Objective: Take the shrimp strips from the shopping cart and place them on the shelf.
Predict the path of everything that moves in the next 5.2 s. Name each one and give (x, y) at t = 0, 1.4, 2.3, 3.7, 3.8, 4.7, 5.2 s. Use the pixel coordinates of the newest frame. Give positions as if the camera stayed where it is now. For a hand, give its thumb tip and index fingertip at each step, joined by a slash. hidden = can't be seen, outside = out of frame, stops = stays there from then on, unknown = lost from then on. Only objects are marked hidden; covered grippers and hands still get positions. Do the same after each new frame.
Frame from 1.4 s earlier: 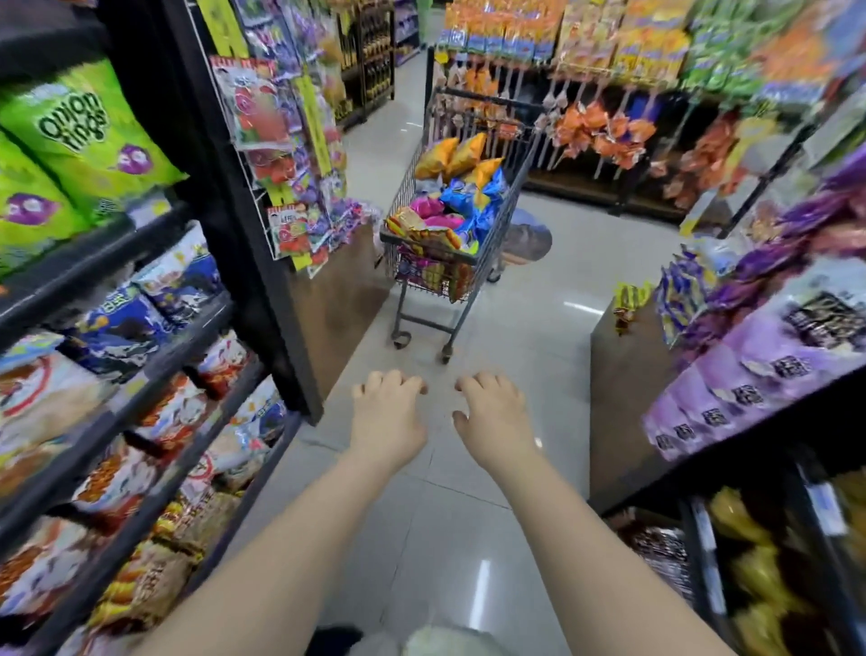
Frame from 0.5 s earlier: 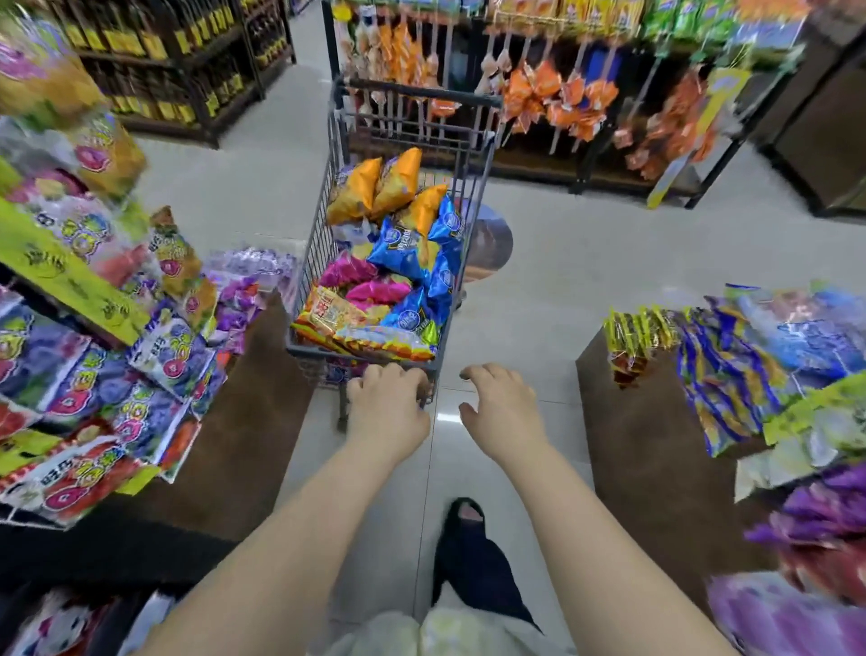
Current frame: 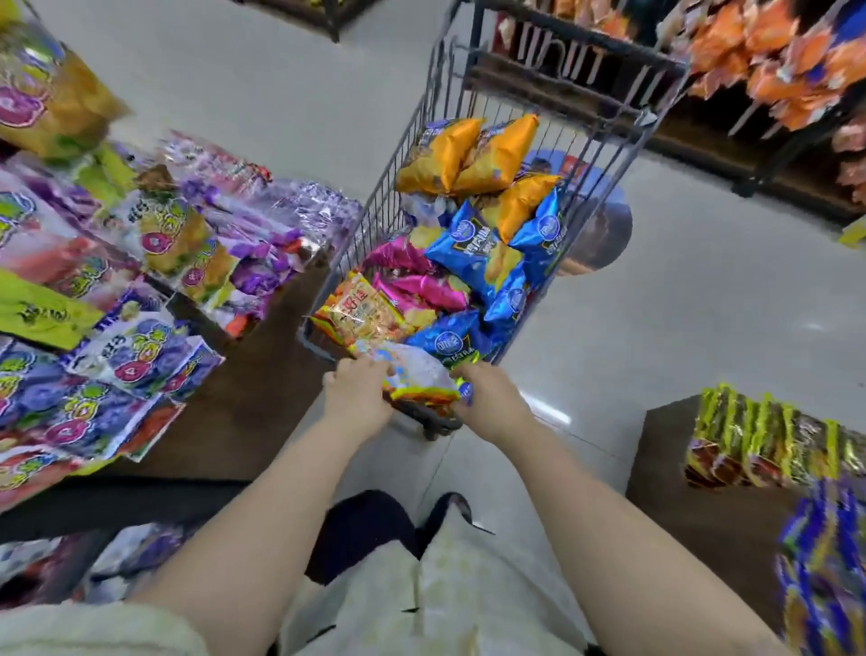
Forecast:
yellow and red prawn cracker bag: (410, 372) (415, 303) outside hidden hidden hidden hidden
left hand: (383, 397)/(392, 368) (360, 239)/(351, 225) outside unknown
right hand: (457, 404)/(453, 375) (455, 308)/(447, 297) outside unknown

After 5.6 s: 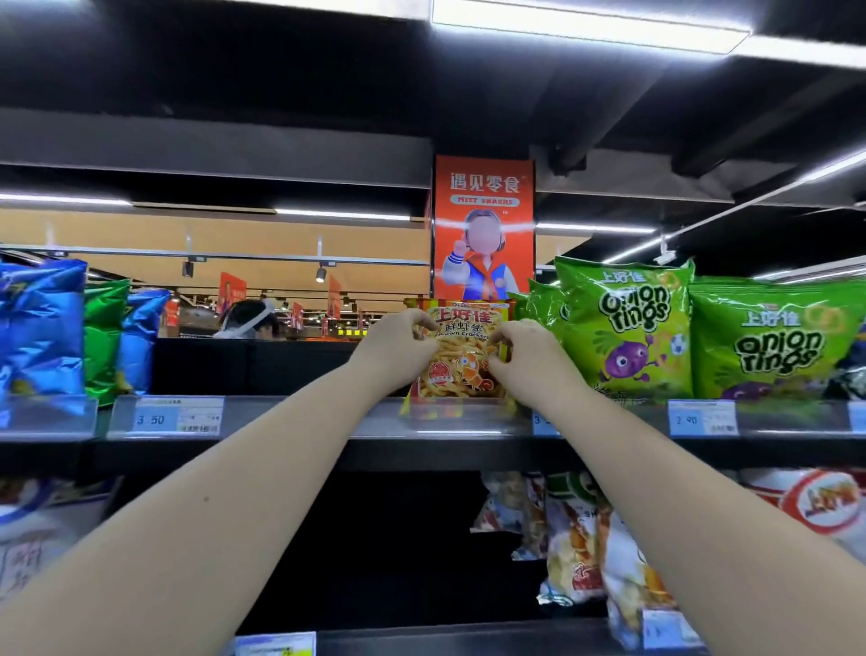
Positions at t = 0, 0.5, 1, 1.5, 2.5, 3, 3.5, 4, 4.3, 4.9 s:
left hand: (441, 335)/(441, 325) (537, 473)/(536, 443) outside unknown
right hand: (492, 353)/(491, 335) (606, 505)/(601, 476) outside unknown

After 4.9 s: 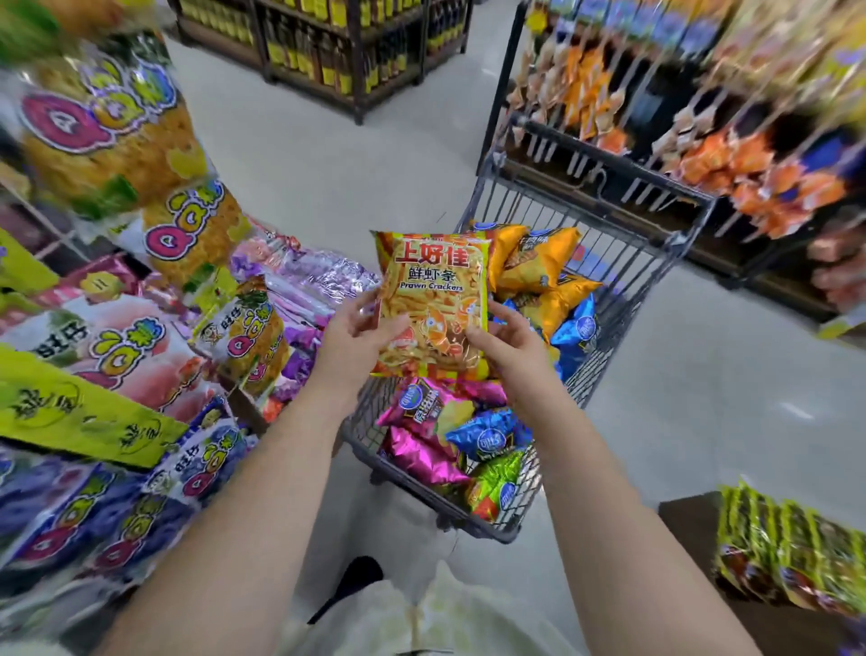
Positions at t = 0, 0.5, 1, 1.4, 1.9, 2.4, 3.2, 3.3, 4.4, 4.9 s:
yellow and red prawn cracker bag: (433, 304) (376, 406) outside hidden hidden hidden hidden hidden hidden hidden
left hand: (406, 323)/(388, 294) (355, 497)/(315, 469) unknown
right hand: (464, 332)/(477, 308) (451, 459)/(447, 420) outside unknown

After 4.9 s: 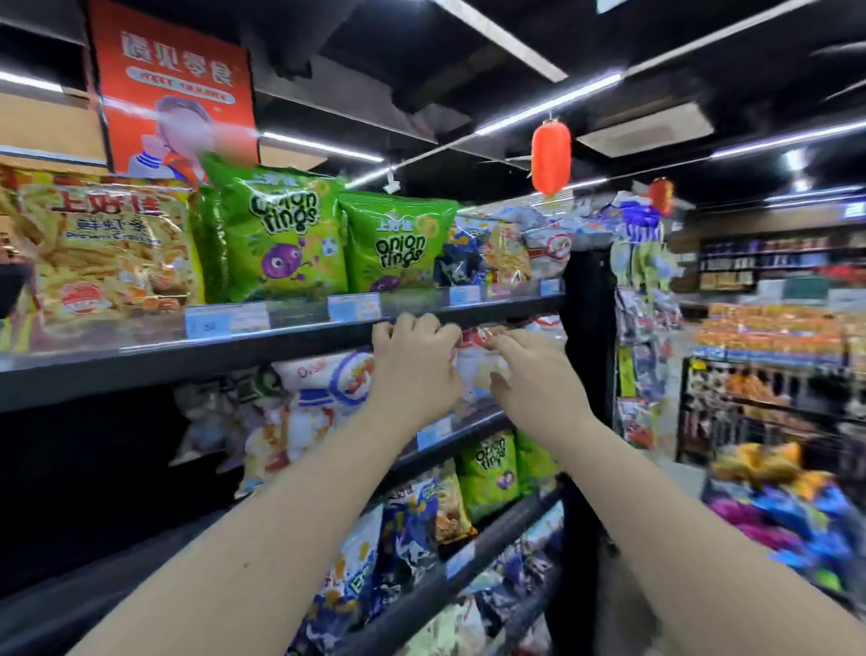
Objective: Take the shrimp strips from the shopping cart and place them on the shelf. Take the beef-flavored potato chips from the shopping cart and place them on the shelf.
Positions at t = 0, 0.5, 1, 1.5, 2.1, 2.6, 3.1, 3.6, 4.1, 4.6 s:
orange beef-flavored potato chip bag: (778, 464) (778, 464) (778, 464) (778, 464) (778, 464) (778, 464) (778, 464) (788, 468) (789, 468) (796, 472)
left hand: (448, 380)/(446, 357) (772, 418)/(764, 399) outside outside outside (855, 471)/(847, 469) (807, 456)/(797, 455) (790, 461)/(790, 468) (808, 459)/(799, 472) (800, 465)/(797, 475)
right hand: (498, 388)/(491, 354) (802, 420)/(787, 399) outside outside outside outside (835, 452)/(821, 448) (796, 449)/(798, 457) (794, 454)/(798, 463) (800, 451)/(788, 458)

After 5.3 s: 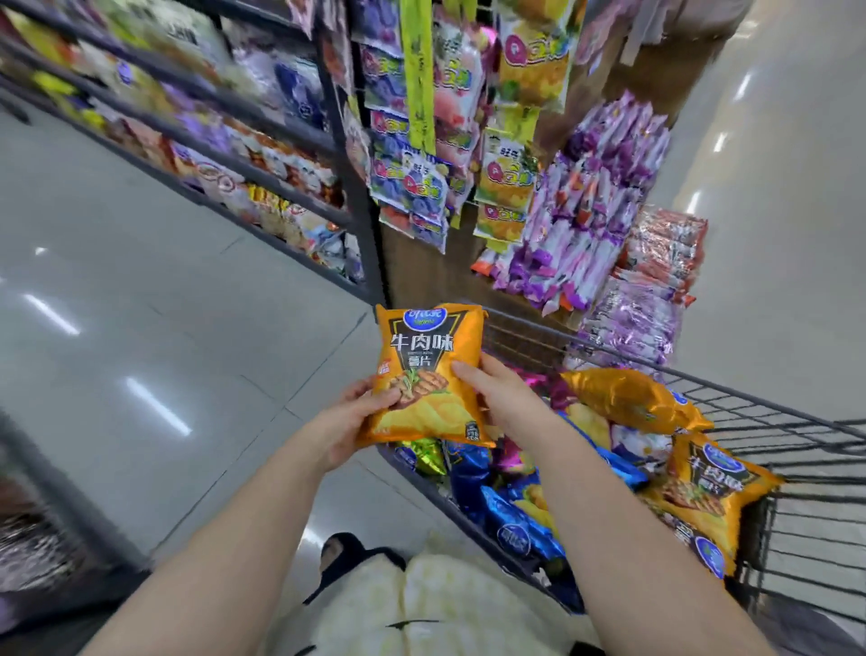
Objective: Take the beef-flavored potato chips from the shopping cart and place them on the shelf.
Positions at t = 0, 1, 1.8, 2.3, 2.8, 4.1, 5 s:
orange beef-flavored potato chip bag: (428, 375) (2, 168) outside outside outside outside outside
left hand: (407, 394)/(396, 383) outside outside outside outside outside outside
right hand: (446, 361)/(450, 357) (36, 168)/(49, 150) outside outside outside outside outside

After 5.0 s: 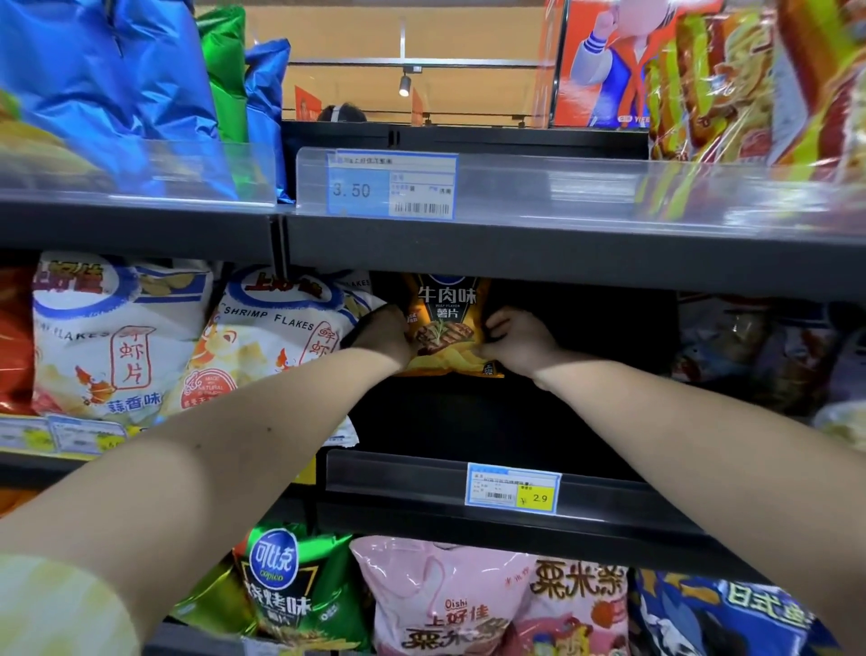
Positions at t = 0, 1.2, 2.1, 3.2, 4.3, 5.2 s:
orange beef-flavored potato chip bag: (444, 323) (422, 390) hidden hidden hidden hidden
left hand: (423, 339)/(404, 327) outside/(690, 625) unknown
right hand: (473, 353)/(483, 329) outside unknown

